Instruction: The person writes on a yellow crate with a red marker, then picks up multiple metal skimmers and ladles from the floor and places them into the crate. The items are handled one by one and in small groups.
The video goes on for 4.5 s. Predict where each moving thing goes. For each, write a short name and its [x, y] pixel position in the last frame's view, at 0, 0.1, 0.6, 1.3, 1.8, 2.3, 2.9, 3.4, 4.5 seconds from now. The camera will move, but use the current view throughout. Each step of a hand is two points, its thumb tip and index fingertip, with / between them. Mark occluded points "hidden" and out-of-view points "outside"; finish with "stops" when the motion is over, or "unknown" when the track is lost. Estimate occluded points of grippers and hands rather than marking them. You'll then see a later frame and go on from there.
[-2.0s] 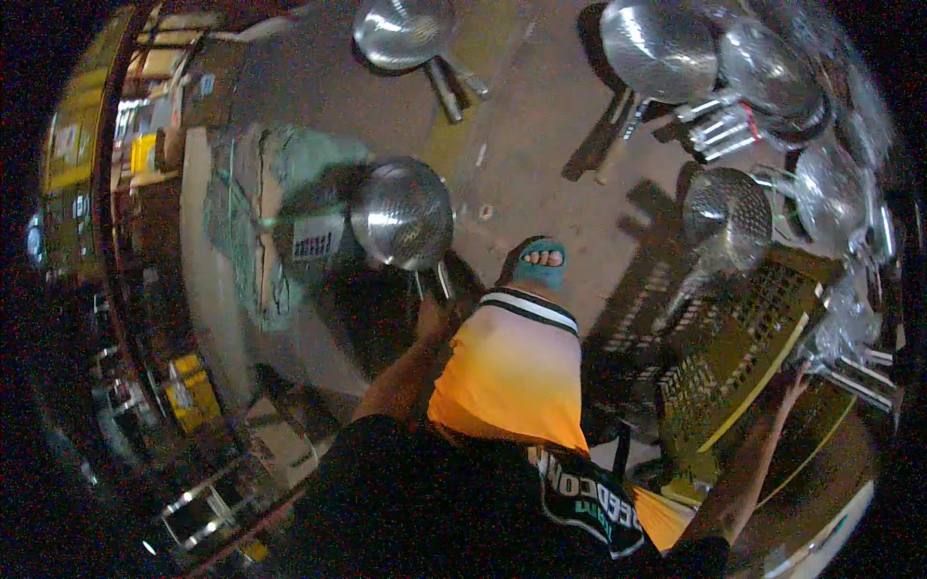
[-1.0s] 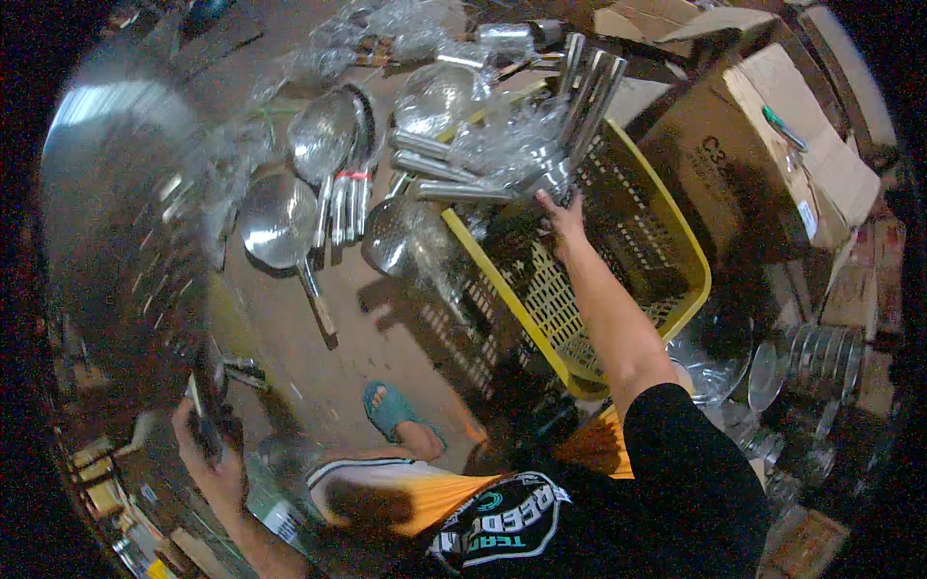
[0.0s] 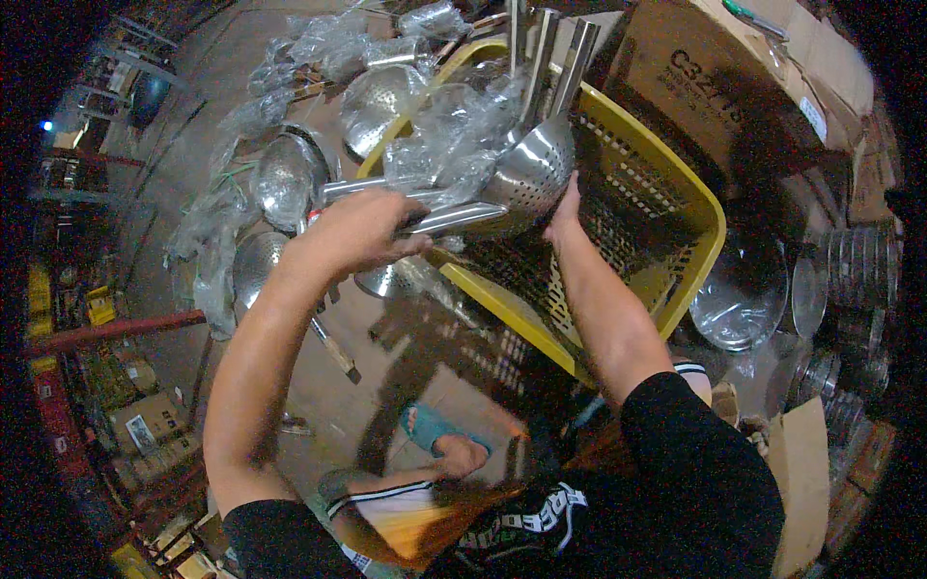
nested stack of steel skimmers: [463, 142] [466, 141] [477, 140] [499, 152] [500, 155] [499, 153] [504, 155] [506, 157] [503, 135]
left hand: [420, 244]/[413, 220] [411, 235]/[407, 209] [428, 204]/[428, 186] [492, 121]/[474, 136] [493, 121]/[473, 133] [488, 119]/[472, 136] [489, 120]/[470, 142] [492, 125]/[479, 141] [312, 185]/[288, 164]
right hand: [578, 169]/[543, 169] [569, 169]/[539, 175] [553, 152]/[543, 162] [543, 158]/[526, 174] [522, 138]/[546, 130] [525, 174]/[550, 157] [520, 179]/[559, 165] [517, 182]/[554, 151] [535, 165]/[561, 151]

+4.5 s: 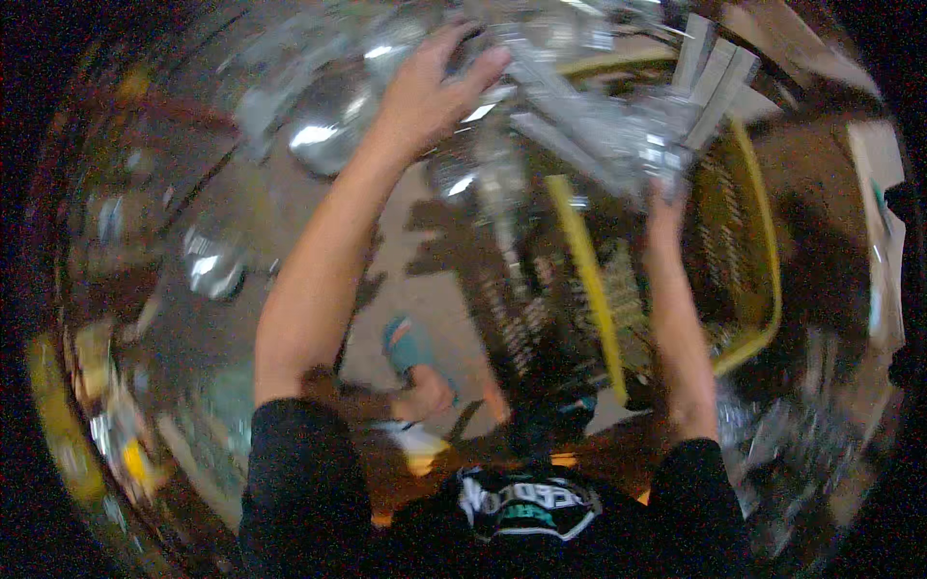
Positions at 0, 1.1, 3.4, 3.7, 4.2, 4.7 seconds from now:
nested stack of steel skimmers: [640, 138] [680, 135] [632, 139] [640, 136] [685, 152] [707, 145]
perforated steel skimmer: hidden [299, 382] [656, 205] hidden hidden hidden
left hand: [501, 60]/[472, 25] [351, 408]/[353, 407] [680, 187]/[694, 160] [686, 243]/[706, 207] [340, 393]/[330, 395] [396, 394]/[386, 396]
right hand: [654, 182]/[676, 184] [684, 185]/[680, 186] [670, 211]/[641, 197] [689, 186]/[663, 177] [703, 181]/[682, 180] [705, 184]/[686, 183]

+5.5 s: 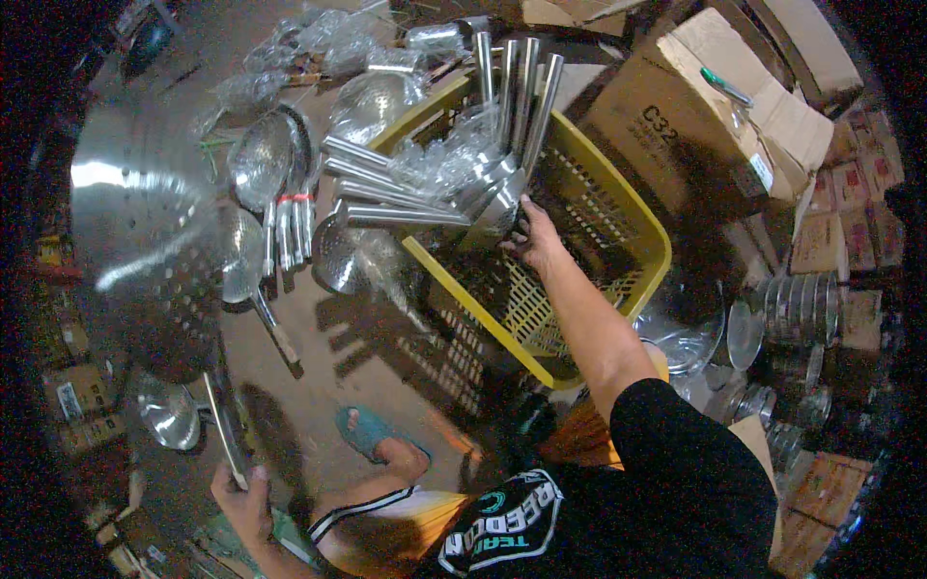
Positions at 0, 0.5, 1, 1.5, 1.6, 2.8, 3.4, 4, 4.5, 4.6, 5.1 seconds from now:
nested stack of steel skimmers: [471, 177] [461, 174] [464, 176] [472, 185] [478, 185] [506, 157] [510, 177] [478, 176] [381, 181] [362, 183] [456, 152]
perforated steel skimmer: [148, 246] [555, 206] [528, 209] [514, 215] [514, 215] hidden hidden hidden hidden hidden hidden
perforated steel skimmer: [169, 414] [169, 414] [169, 414] [169, 414] [169, 414] [169, 414] [170, 407] [80, 329] [458, 109] [535, 155] [587, 200]
left hand: [260, 472]/[237, 456] [394, 378]/[382, 345] [410, 276]/[397, 268] [403, 240]/[425, 208] [391, 228]/[399, 209] [288, 242]/[270, 222] [218, 388]/[222, 393] [178, 403]/[166, 396] [210, 343]/[190, 253] [256, 331]/[261, 254] [397, 116]/[409, 96]
right hand: [524, 194]/[518, 202] [567, 213]/[530, 208] [554, 214]/[517, 210] [552, 210]/[517, 209] [549, 206]/[517, 205] [538, 183]/[554, 183] [539, 193]/[563, 194] [518, 198]/[543, 192] [526, 196]/[532, 196] [569, 205]/[530, 199] [574, 205]/[529, 198]

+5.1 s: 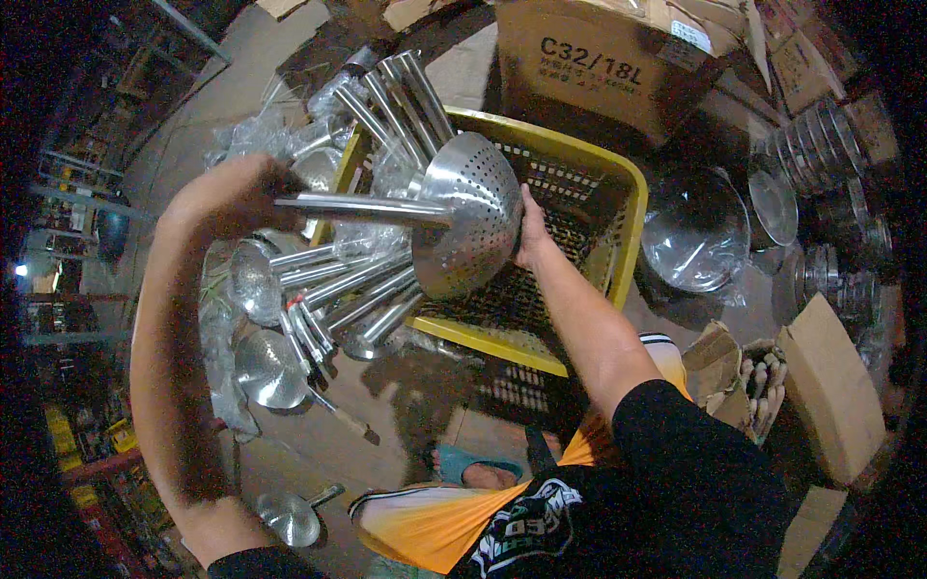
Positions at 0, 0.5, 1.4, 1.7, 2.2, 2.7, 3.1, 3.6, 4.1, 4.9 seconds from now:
nested stack of steel skimmers: [394, 195] [419, 212] [423, 203] [456, 174] [490, 110] [503, 109] [474, 150] [446, 188] [397, 218] [435, 203]
perforated steel skimmer: [288, 518] [288, 518] [288, 518] [288, 518] [283, 517] [300, 515] [294, 506] [139, 392] [452, 226] [454, 243]
left hand: [294, 229]/[298, 201] [422, 312]/[422, 272] [412, 282]/[413, 281] [393, 344]/[382, 314] [334, 472]/[325, 480] [360, 484]/[352, 494] [361, 496]/[365, 499] [309, 521]/[280, 500] [381, 495]/[378, 456] [411, 379]/[410, 361]
right hand: [528, 180]/[486, 195] [521, 203]/[489, 215] [479, 159]/[492, 155] [506, 135]/[529, 128] [536, 113]/[558, 104] [545, 108]/[568, 100] [516, 129]/[538, 113] [490, 163]/[515, 153] [473, 168]/[503, 158] [502, 147]/[498, 162]

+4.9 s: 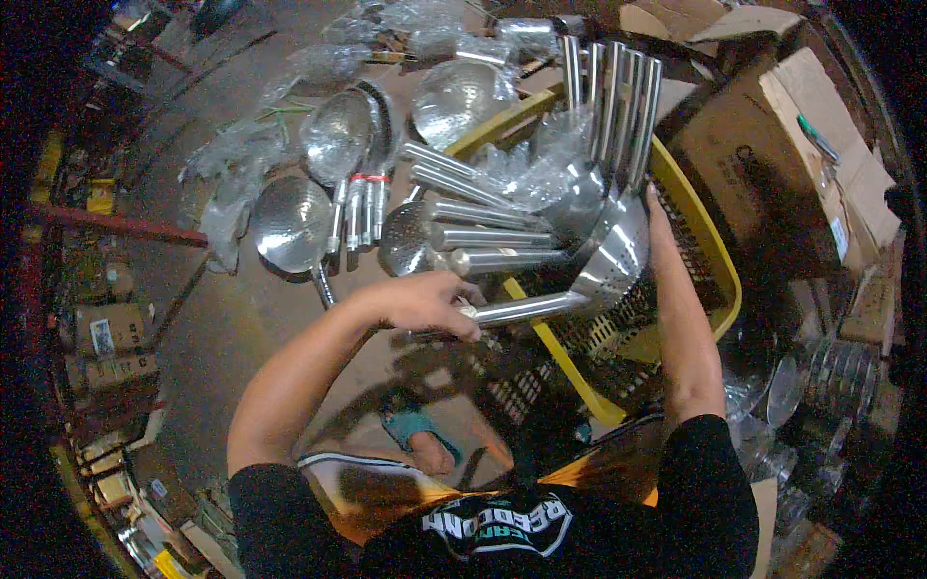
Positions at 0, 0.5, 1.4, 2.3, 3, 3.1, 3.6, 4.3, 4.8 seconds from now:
nested stack of steel skimmers: [558, 188] [590, 187] [597, 196] [578, 204] [544, 174] [549, 183] [528, 189] [562, 193] [573, 188]
perforated steel skimmer: [614, 253] [576, 266] [589, 250] hidden hidden hidden hidden hidden hidden
plastic-wrapped steel skimmer: [461, 104] [461, 104] [461, 104] [423, 52] [700, 264] [679, 295] [615, 252] [601, 245] [634, 232]
left hand: [476, 337]/[473, 317] [497, 281]/[495, 288] [396, 183]/[388, 178] [381, 175]/[378, 174] [394, 280]/[414, 254] [436, 277]/[445, 258] [554, 114]/[538, 106] [501, 265]/[521, 268] [534, 267]/[523, 267]
right hand: [648, 191]/[631, 198] [661, 206]/[640, 206] [627, 235]/[652, 224] [616, 243]/[641, 229] [644, 240]/[629, 235] [658, 251]/[635, 243] [659, 266]/[624, 246] [633, 256]/[616, 253] [634, 236]/[640, 226]

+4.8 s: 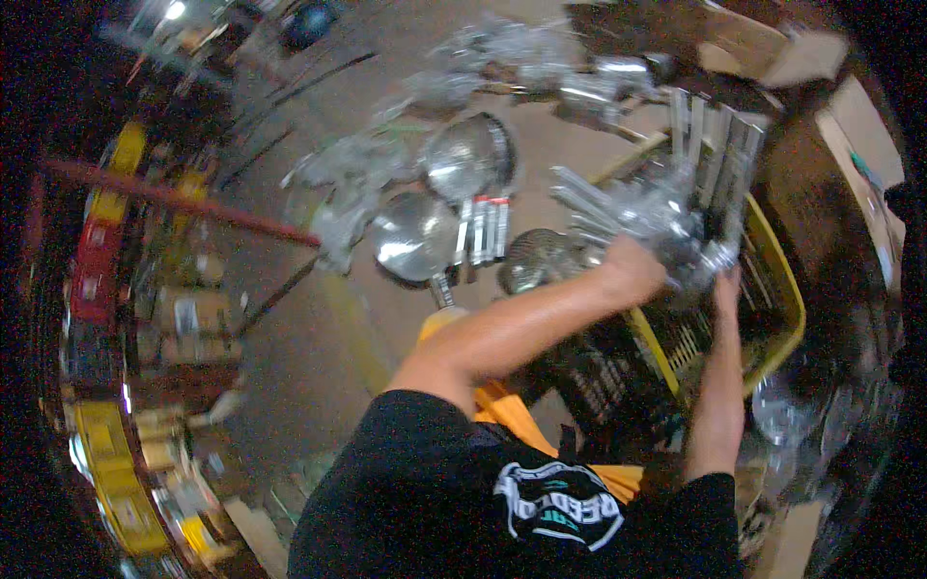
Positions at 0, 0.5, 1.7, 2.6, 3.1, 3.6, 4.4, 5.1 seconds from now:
nested stack of steel skimmers: [666, 217] [690, 227] [662, 223] [670, 233] [664, 236] [585, 197] [653, 227] [674, 236]
plastic-wrapped steel skimmer: [717, 258] [730, 273] [718, 251] [730, 273] [723, 257] hidden hidden hidden
plastic-wrapped steel skimmer: [462, 159] [462, 159] [462, 159] [459, 162] [423, 123] [745, 240] [705, 292] [707, 281]
left hand: [644, 282]/[635, 282] [427, 288]/[423, 295] [417, 310]/[403, 305] [471, 237]/[453, 241] [441, 240]/[425, 233] [582, 329]/[576, 293] [647, 316]/[657, 291] [645, 326]/[648, 307]
right hand: [717, 261]/[722, 253] [733, 270]/[747, 259] [697, 260]/[728, 259] [713, 276]/[733, 276] [702, 272]/[711, 266] [761, 285]/[732, 272] [744, 272]/[718, 265] [730, 274]/[729, 269]

